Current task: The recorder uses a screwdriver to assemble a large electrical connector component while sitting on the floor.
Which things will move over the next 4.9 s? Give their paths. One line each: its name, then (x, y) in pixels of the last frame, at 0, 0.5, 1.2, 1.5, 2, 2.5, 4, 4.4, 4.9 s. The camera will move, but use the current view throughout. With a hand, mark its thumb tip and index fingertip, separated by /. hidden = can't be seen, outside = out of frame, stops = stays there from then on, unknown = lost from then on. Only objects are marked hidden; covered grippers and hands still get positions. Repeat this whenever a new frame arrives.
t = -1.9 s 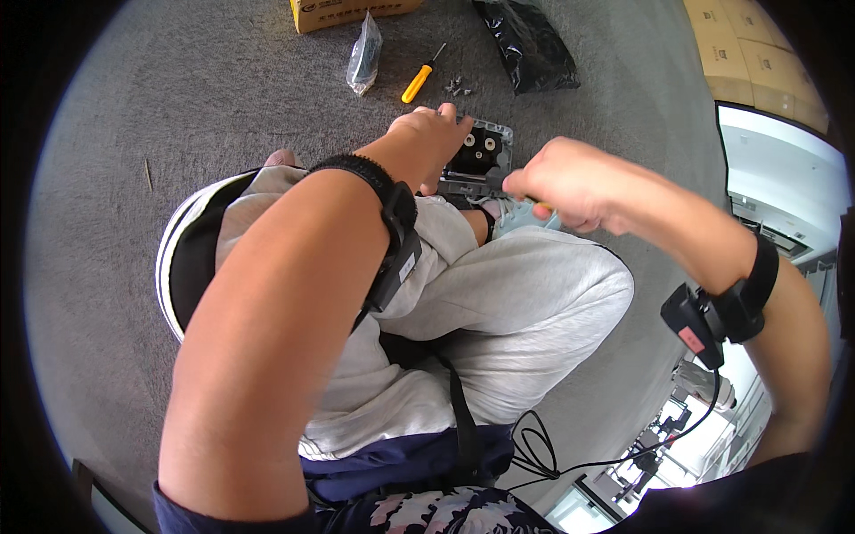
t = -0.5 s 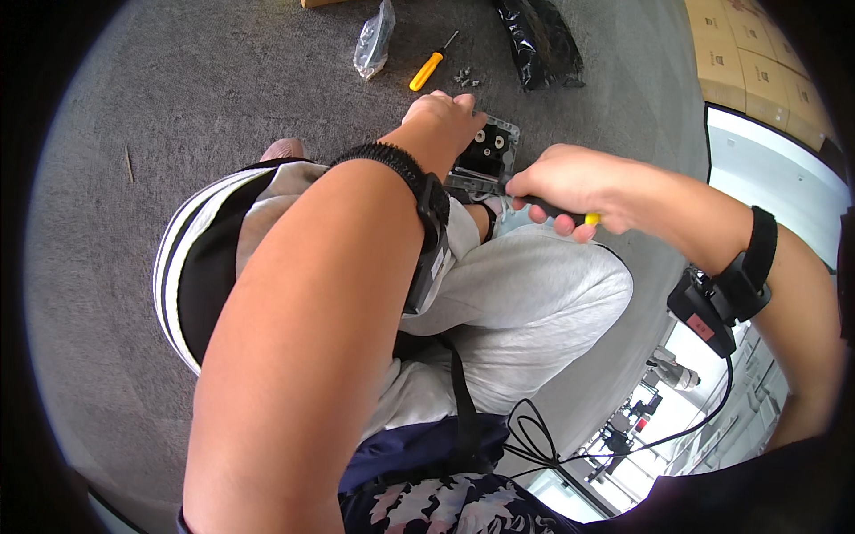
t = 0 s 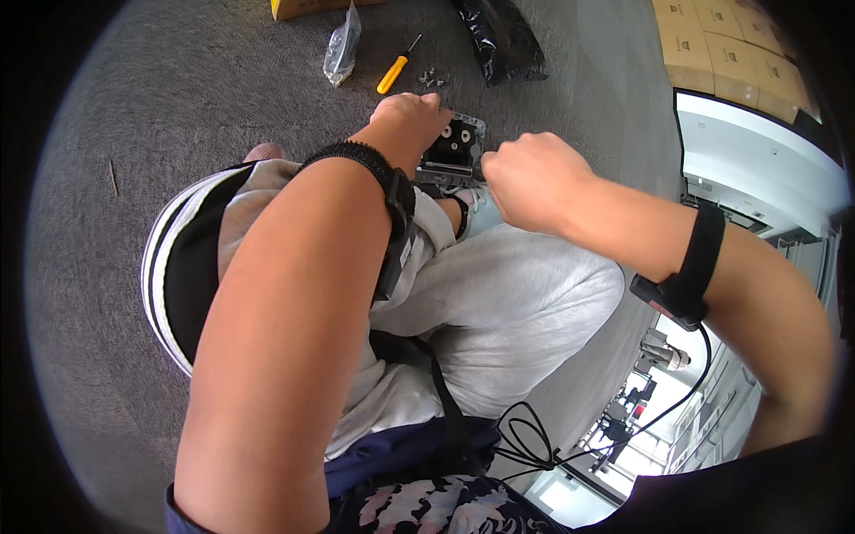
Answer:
large gray electrical connector with green seal: (448, 147) (458, 147) (484, 188) stops
black and yellow screwdriver: (481, 175) (507, 148) (505, 133) (526, 147) (539, 150) (547, 144) (549, 157) (548, 147) (547, 155)
left hand: (401, 171)/(446, 108) (404, 170)/(454, 109) (494, 169)/(488, 129) (499, 163)/(508, 125) (517, 175)/(528, 127) (531, 186)/(541, 126) (545, 178)/(548, 147) (536, 179)/(550, 132) (517, 172)/(531, 125)
right hand: (505, 185)/(518, 181) (515, 144)/(526, 129) (528, 134)/(557, 118) (536, 160)/(537, 132) (551, 162)/(557, 131) (555, 156)/(566, 126) (561, 149)/(575, 120) (557, 154)/(567, 127) (557, 158)/(579, 123)

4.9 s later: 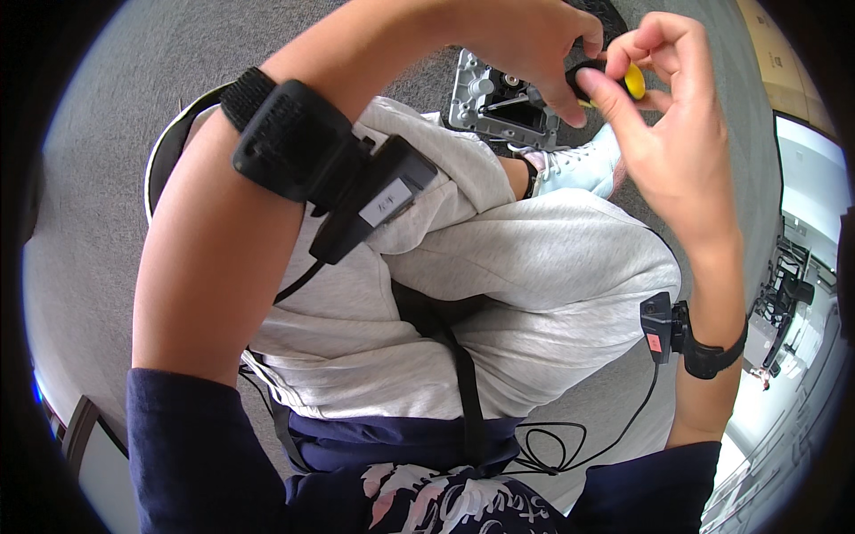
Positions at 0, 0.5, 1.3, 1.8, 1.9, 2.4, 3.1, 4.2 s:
black and yellow screwdriver: (593, 81) (584, 73) (591, 75) (586, 64) (586, 78) (584, 72) (587, 74) (580, 76)
left hand: (560, 106)/(581, 61) (560, 110)/(575, 75) (585, 126)/(585, 86) (570, 122)/(579, 88) (559, 122)/(565, 88) (546, 115)/(554, 86) (555, 115)/(559, 77) (548, 114)/(547, 78)
right hand: (599, 74)/(617, 28) (604, 76)/(603, 37) (602, 69)/(609, 40) (595, 75)/(588, 25) (600, 69)/(594, 23) (596, 75)/(599, 42) (592, 64)/(600, 39) (593, 68)/(613, 47)

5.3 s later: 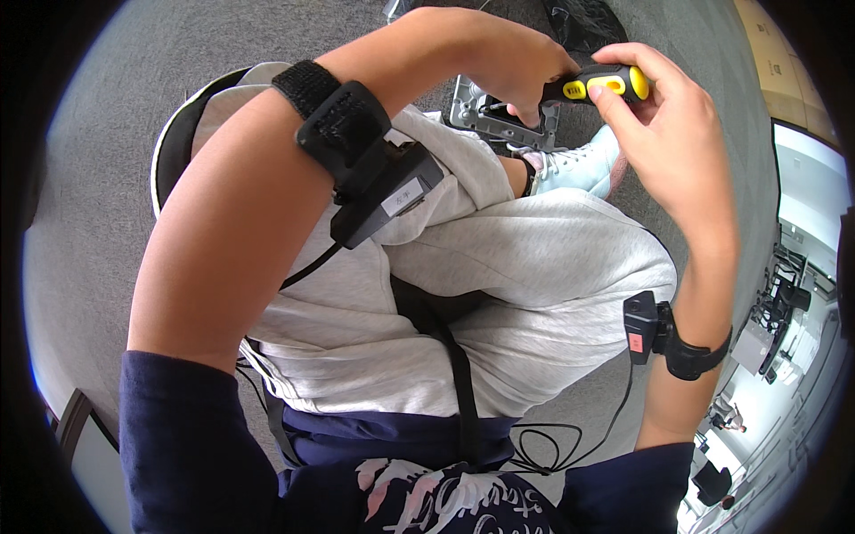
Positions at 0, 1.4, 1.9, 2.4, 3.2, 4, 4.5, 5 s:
black and yellow screwdriver: (580, 87) (582, 82) (582, 97) (579, 96) (660, 69) (726, 98) (720, 97) hidden
left hand: (547, 127)/(545, 87) (547, 121)/(540, 92) (489, 106)/(471, 107) (482, 106)/(471, 109) (528, 27)/(526, 29) (516, 11)/(511, 3) (477, 40)/(479, 32) (502, 106)/(512, 70)
right hand: (593, 79)/(615, 67) (584, 76)/(586, 30) (595, 73)/(604, 50) (590, 75)/(607, 59) (692, 72)/(684, 56) (755, 114)/(745, 106) (748, 101)/(736, 92) (748, 101)/(734, 91)

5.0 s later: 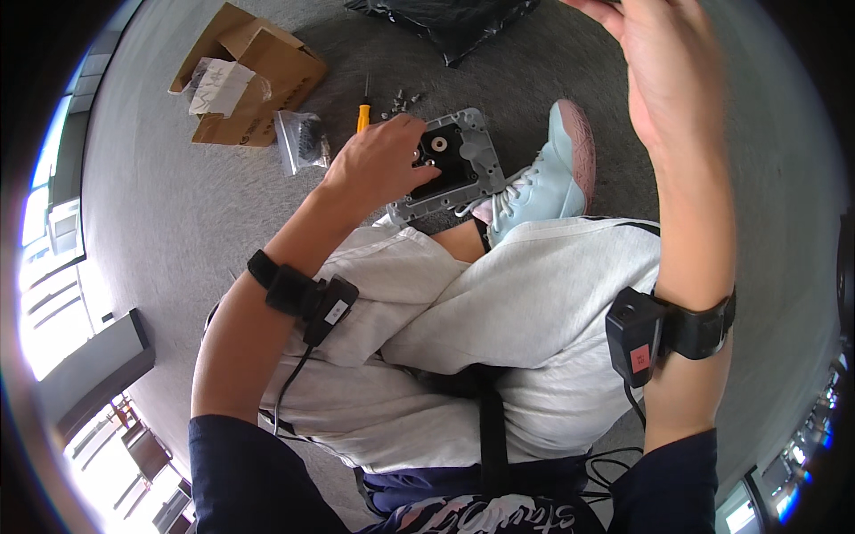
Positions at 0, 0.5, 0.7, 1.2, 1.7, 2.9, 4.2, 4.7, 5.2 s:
large gray electrical connector with green seal: (440, 167) (443, 168) (443, 168) (441, 129) (247, 124) (285, 147) (251, 169) (248, 180) (242, 187)
black and yellow screwdriver: hidden hidden hidden (674, 2) (524, 100) (436, 194) (446, 189) (436, 203) (425, 225)
left hand: (434, 174)/(425, 129) (431, 161)/(419, 133) (429, 153)/(418, 132) (399, 111)/(402, 101) (274, 135)/(297, 86) (314, 219)/(328, 117) unknown
right hand: outside outside outside (730, 6)/outside (388, 96)/(434, 51) (323, 242)/(383, 122) (300, 246)/(383, 163) (310, 274)/(378, 154) (310, 278)/(370, 161)

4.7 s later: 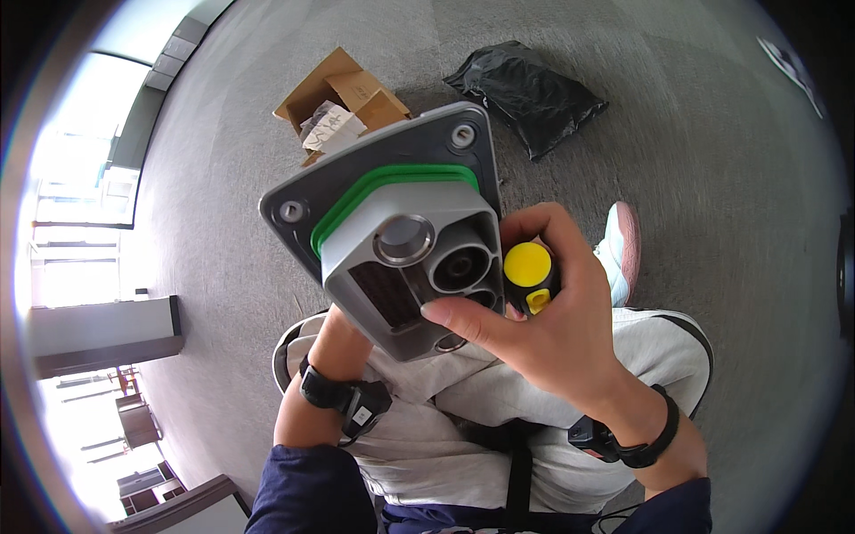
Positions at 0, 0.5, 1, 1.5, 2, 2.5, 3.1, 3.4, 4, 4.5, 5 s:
large gray electrical connector with green seal: (394, 234) (388, 238) (404, 242) (442, 234) (439, 215) (364, 206) (382, 209) (377, 188) (467, 219) (461, 229) (512, 252)
black and yellow screwdriver: (530, 280) (522, 294) (536, 289) (533, 290) (540, 288) (522, 299) (521, 297) (534, 277) (546, 317) (637, 182) (655, 186)
right hand: (433, 314)/(493, 239) (431, 317)/(490, 243) (458, 301)/(500, 240) (473, 289)/(508, 227) (503, 238)/(514, 202) (460, 300)/(474, 258) (468, 295)/(477, 274) (495, 233)/(496, 200) (563, 174)/(526, 174) (639, 83)/(626, 87) (632, 191)/(651, 173)

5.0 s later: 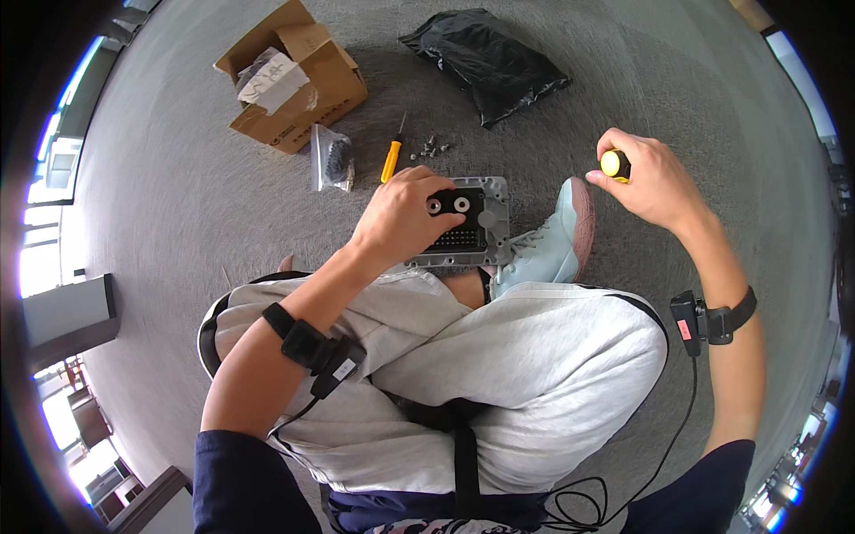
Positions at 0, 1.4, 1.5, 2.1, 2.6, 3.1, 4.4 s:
large gray electrical connector with green seal: (454, 222) (446, 217) (448, 218) (445, 223) (441, 225) (441, 222) (444, 149)
black and yellow screwdriver: (615, 167) hidden hidden hidden hidden hidden (616, 233)
left hand: (453, 217)/(449, 186) (440, 221)/(433, 183) (443, 219)/(434, 184) (436, 193)/(418, 203) (432, 194)/(417, 208) (438, 185)/(421, 198) (378, 123)/(452, 132)
right hand: (590, 169)/(611, 153) (523, 228)/(498, 162) (512, 231)/(479, 162) (489, 253)/(451, 173) (481, 247)/(444, 177) (481, 245)/(446, 174) (627, 253)/(628, 216)

